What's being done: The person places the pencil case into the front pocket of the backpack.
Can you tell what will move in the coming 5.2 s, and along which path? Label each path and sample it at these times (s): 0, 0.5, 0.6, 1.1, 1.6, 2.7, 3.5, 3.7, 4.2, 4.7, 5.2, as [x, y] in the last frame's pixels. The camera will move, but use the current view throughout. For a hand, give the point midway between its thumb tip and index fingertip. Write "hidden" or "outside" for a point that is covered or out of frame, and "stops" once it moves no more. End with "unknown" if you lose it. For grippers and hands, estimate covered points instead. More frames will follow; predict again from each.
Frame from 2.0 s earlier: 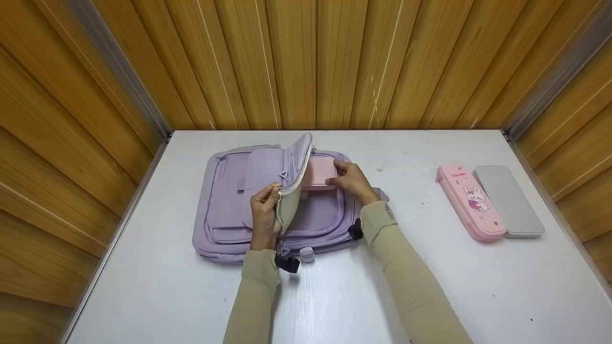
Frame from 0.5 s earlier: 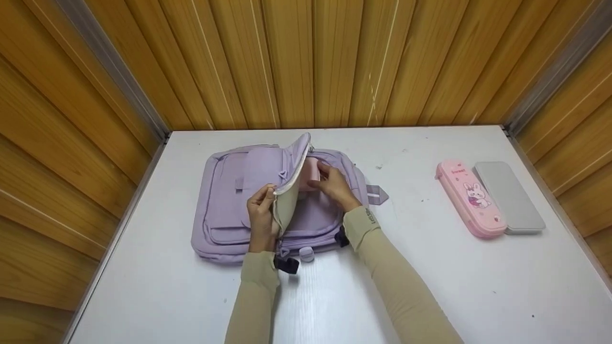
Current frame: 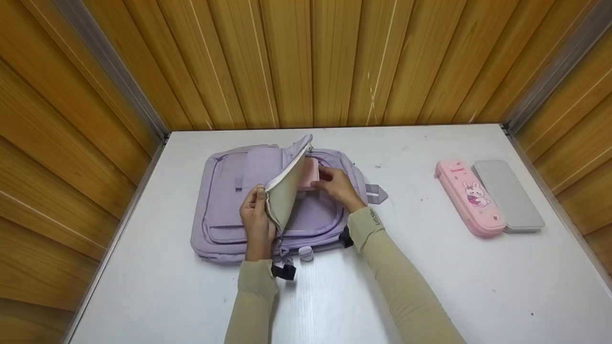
left hand: [267, 188] [264, 191] [264, 192] [267, 191] [268, 192] [262, 197] [263, 200] [263, 202] [262, 201] stops
right hand: [318, 177] [320, 177] [319, 177] [314, 178] [311, 177] [350, 172] [411, 180] [428, 183] [471, 193] [491, 207] [493, 214]

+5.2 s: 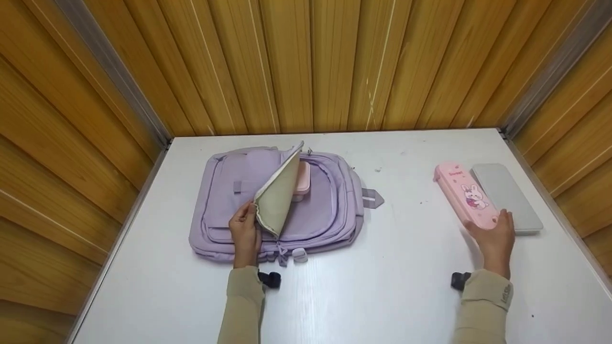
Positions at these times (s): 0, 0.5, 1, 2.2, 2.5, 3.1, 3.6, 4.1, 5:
pink bunny pencil case: [468, 198] [468, 198] [462, 198] [439, 191] [434, 187] [423, 177] [412, 174] [399, 171] [366, 186]
right hand: [491, 217] [490, 221] [477, 219] [463, 211] [461, 207] [452, 199] [443, 194] [432, 190] [404, 199]

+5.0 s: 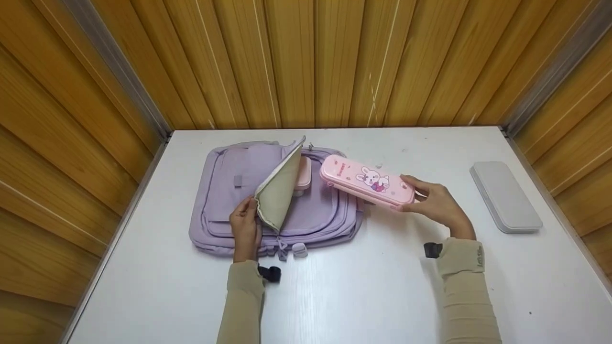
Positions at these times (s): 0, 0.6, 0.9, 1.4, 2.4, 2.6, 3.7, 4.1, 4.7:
pink bunny pencil case: [367, 183] [351, 196] [345, 200] [333, 206] [323, 206] [322, 206] [315, 206] stops
right hand: [404, 196] [390, 202] [385, 204] [372, 207] [359, 208] [357, 208] [345, 209] stops

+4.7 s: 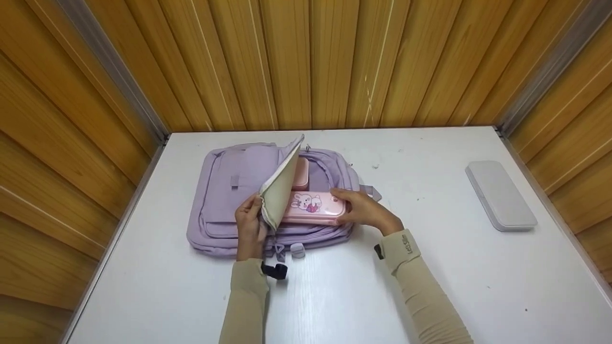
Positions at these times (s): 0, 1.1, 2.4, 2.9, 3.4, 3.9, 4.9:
right hand: [338, 209] [347, 211] [338, 211] [332, 212] [329, 219] [324, 217] [315, 215]

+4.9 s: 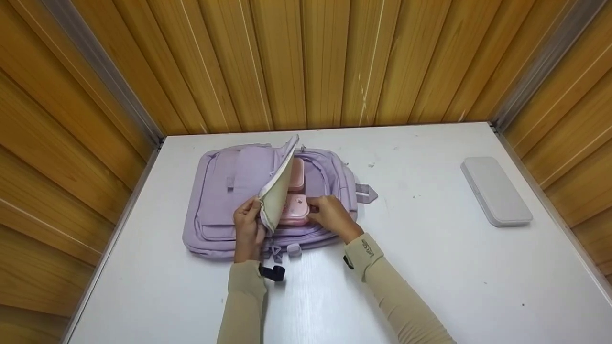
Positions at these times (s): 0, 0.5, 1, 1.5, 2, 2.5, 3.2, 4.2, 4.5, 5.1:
right hand: [311, 215] [307, 216] [302, 213] [302, 213] [314, 205] [355, 187] [430, 175] [493, 188] [503, 194] [509, 208]

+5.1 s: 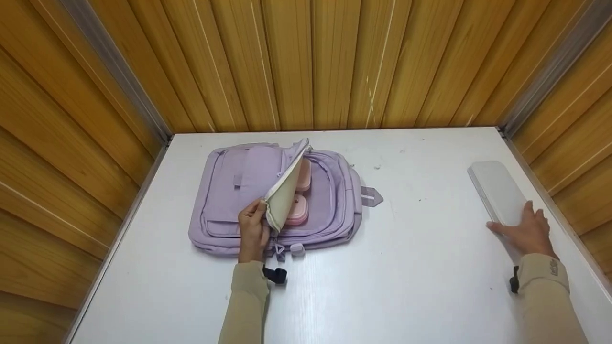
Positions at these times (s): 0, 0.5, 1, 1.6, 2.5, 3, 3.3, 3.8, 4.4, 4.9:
grey pencil case: [501, 194] [501, 194] [484, 195] [456, 194] [417, 195] [409, 193] [405, 191] [395, 187] [376, 189] [358, 193]
right hand: [516, 214] [519, 215] [505, 217] [478, 215] [442, 214] [436, 212] [434, 210] [425, 205] [408, 204] [393, 205]

